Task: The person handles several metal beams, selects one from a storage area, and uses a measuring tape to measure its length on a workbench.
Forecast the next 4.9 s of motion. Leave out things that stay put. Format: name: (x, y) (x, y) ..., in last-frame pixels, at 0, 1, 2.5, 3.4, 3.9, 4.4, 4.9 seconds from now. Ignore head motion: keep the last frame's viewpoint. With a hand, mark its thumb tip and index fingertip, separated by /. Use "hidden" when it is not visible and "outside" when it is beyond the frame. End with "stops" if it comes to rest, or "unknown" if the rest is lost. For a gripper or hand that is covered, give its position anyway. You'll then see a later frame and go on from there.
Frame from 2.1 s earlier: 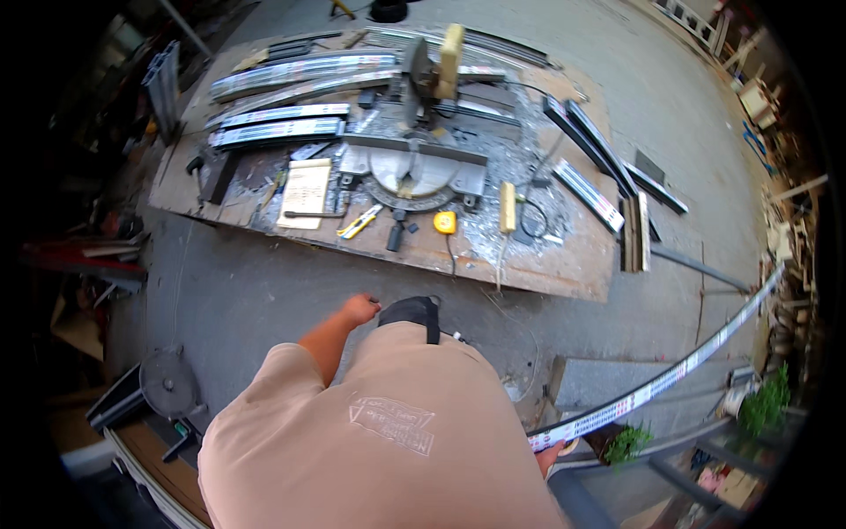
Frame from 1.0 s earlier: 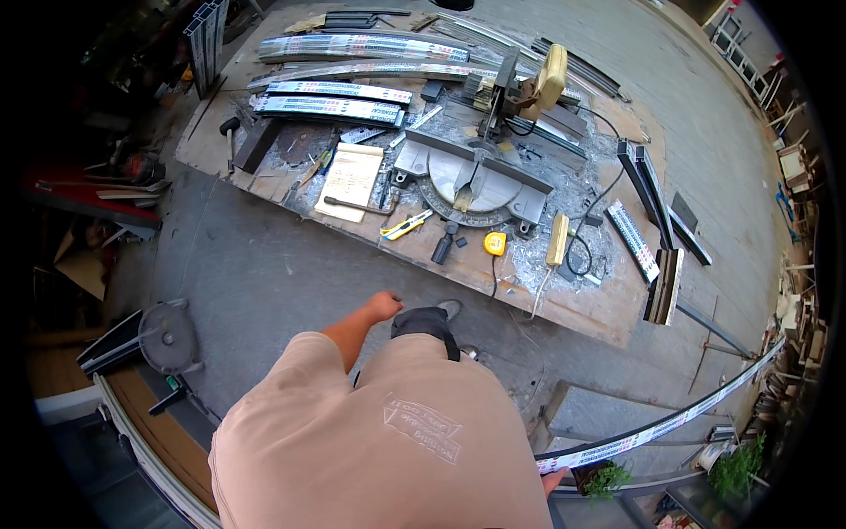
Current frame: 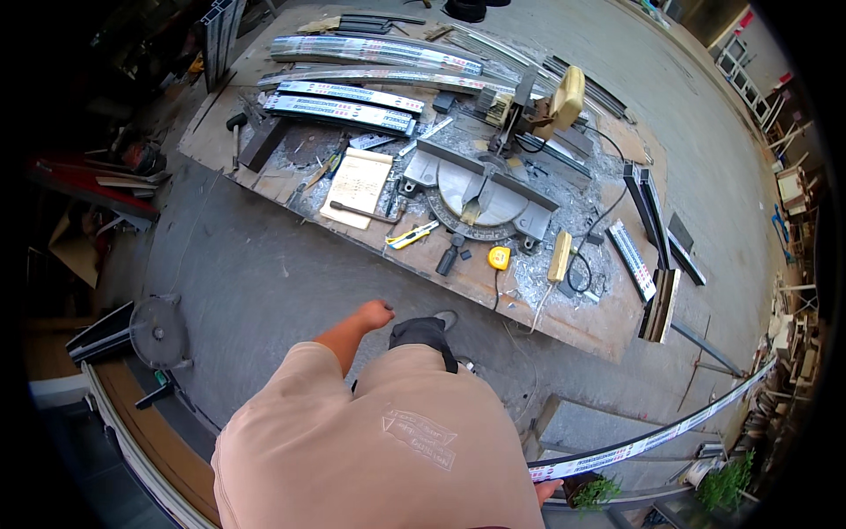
long dark metal beam with printed white film: (661, 435) (656, 435) hidden hidden (606, 459) (640, 446) (665, 433)
left hand: (392, 315)/(388, 309) (394, 314)/(391, 307) (405, 311)/(402, 307) (398, 310)/(396, 308) (443, 298)/(442, 295) (581, 374)/(577, 371) (660, 430)/(644, 441)

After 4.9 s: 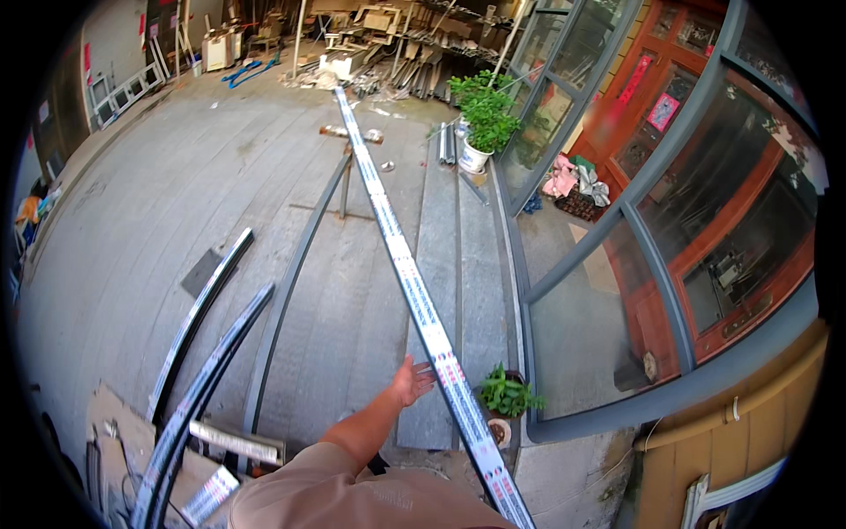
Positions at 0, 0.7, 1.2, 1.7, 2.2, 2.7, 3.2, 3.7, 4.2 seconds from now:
long dark metal beam with printed white film: (420, 304) (445, 186) (460, 137) (466, 109) (464, 96) (454, 80) (454, 68) (448, 59) (446, 54)
left hand: (412, 354)/(431, 365) (434, 226)/(457, 235) (450, 162)/(467, 170) (462, 129)/(471, 135) (463, 115)/(469, 121) (454, 97)/(456, 105) (453, 82)/(455, 89) (447, 72)/(448, 77) (445, 68)/(445, 73)
right hand: (530, 488)/(520, 507) (501, 350)/(487, 376) (484, 218)/(474, 244) (486, 182)/(477, 204) (479, 135)/(472, 153) (474, 120)/(469, 135) (466, 103)/(461, 115) (459, 91)/(453, 102) (457, 89)/(451, 98)

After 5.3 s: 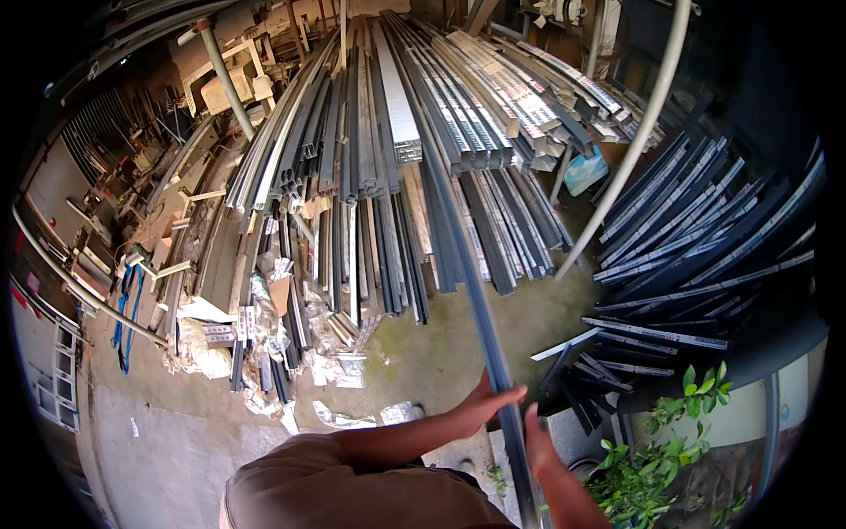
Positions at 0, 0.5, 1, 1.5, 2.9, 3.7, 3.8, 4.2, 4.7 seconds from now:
long dark metal beam with printed white film: (465, 271) (443, 198) (422, 142) (408, 100) stops
left hand: (518, 383)/(505, 361) (447, 224)/(473, 223) (418, 327)/(430, 335) (424, 237)/(423, 219) (411, 167)/(412, 155) (412, 164)/(410, 150) (412, 163)/(410, 149) (416, 171)/(410, 160) (416, 169)/(407, 157)
right hand: (534, 410)/(515, 435) (490, 356)/(497, 358) (450, 228)/(453, 232) (455, 280)/(451, 286) (584, 220)/(575, 228) (566, 184)/(558, 195) (559, 180)/(551, 191) (549, 179)/(541, 189) (554, 168)/(548, 174)

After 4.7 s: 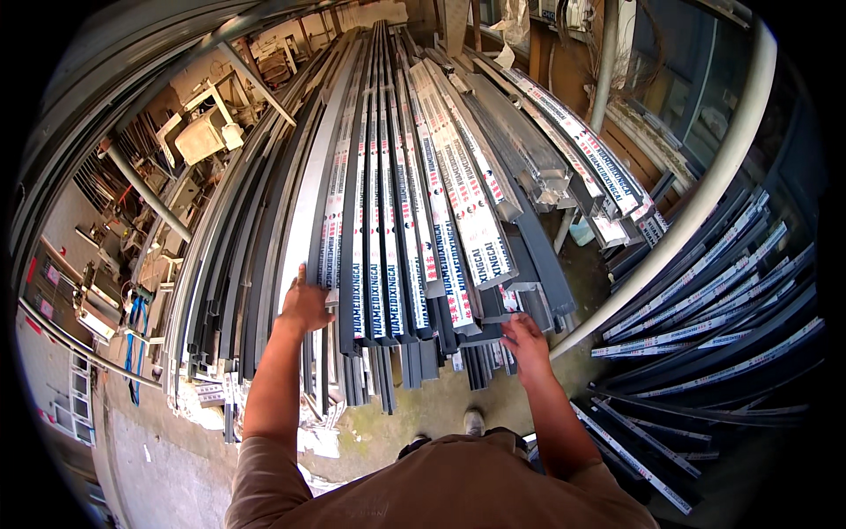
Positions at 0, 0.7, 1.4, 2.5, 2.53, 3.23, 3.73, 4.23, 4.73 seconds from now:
rectangular metal beam with red and blue lettering: (436, 205) (436, 205) (433, 189) (361, 212) (361, 212) (348, 334) stops
hollow rectangular metal tube with printed film: hidden hidden hidden (502, 282) (502, 282) (496, 263) (454, 176) (434, 125) (357, 193)
left hand: (332, 317)/(325, 294) (331, 313)/(326, 289) (335, 317)/(327, 294) (363, 313)/(345, 264) (363, 313)/(348, 264) stops
right hand: (515, 317)/(511, 316) (470, 337)/(487, 300) (442, 298)/(473, 269) (495, 318)/(532, 305) (499, 315)/(534, 306) (493, 296)/(514, 305) (498, 262)/(482, 274) (498, 189)/(457, 208) (362, 297)/(360, 320)

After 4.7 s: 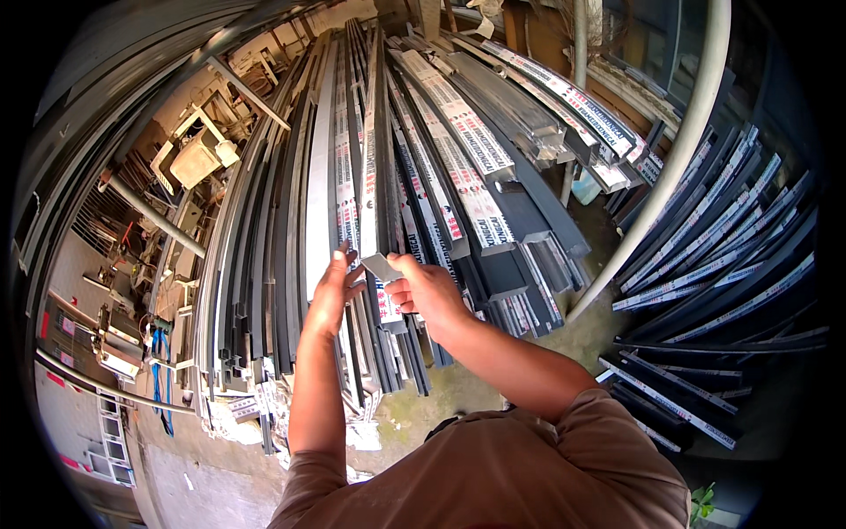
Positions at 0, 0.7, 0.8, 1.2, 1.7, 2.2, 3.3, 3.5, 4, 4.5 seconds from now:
hollow rectangular metal tube with printed film: (371, 165) (371, 154) (370, 153) (366, 149) (364, 163) (361, 171) (361, 176) (360, 178) (359, 177) (366, 163)
wide dark flanged metal profile: (500, 161) (500, 161) (500, 161) (497, 161) (512, 134) (516, 143) (500, 164) (498, 156) stops
left hand: (340, 252)/(348, 246) (364, 234)/(353, 216) (363, 237)/(353, 217) (359, 243)/(346, 218) (358, 240)/(344, 222) (362, 236)/(348, 219) (366, 238)/(348, 223) (363, 233)/(349, 217) (366, 238)/(348, 223) (370, 233)/(357, 218)
right hand: (392, 258)/(391, 283) (493, 231)/(508, 196) (515, 233)/(526, 184) (521, 236)/(507, 218) (549, 205)/(534, 168) (550, 196)/(538, 164) (519, 248)/(510, 210) (515, 263)/(503, 219) (506, 242)/(499, 206) (491, 217)/(489, 184)

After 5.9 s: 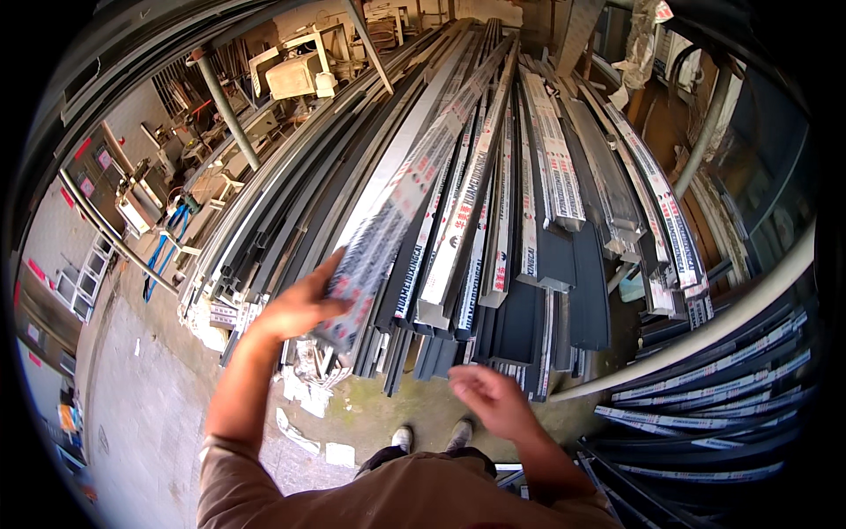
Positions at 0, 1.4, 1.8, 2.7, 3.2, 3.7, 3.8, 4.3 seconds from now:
rectangular metal beam with red and blue lettering: (416, 179) (234, 345) (189, 467) (147, 528) hidden hidden hidden hidden
left hand: (347, 309)/(337, 252) outside (191, 513)/(190, 484) outside outside outside outside unknown
right hand: (458, 389)/(455, 376) (225, 377)/(229, 383) (209, 472)/(208, 478) (162, 468)/(150, 465) unknown

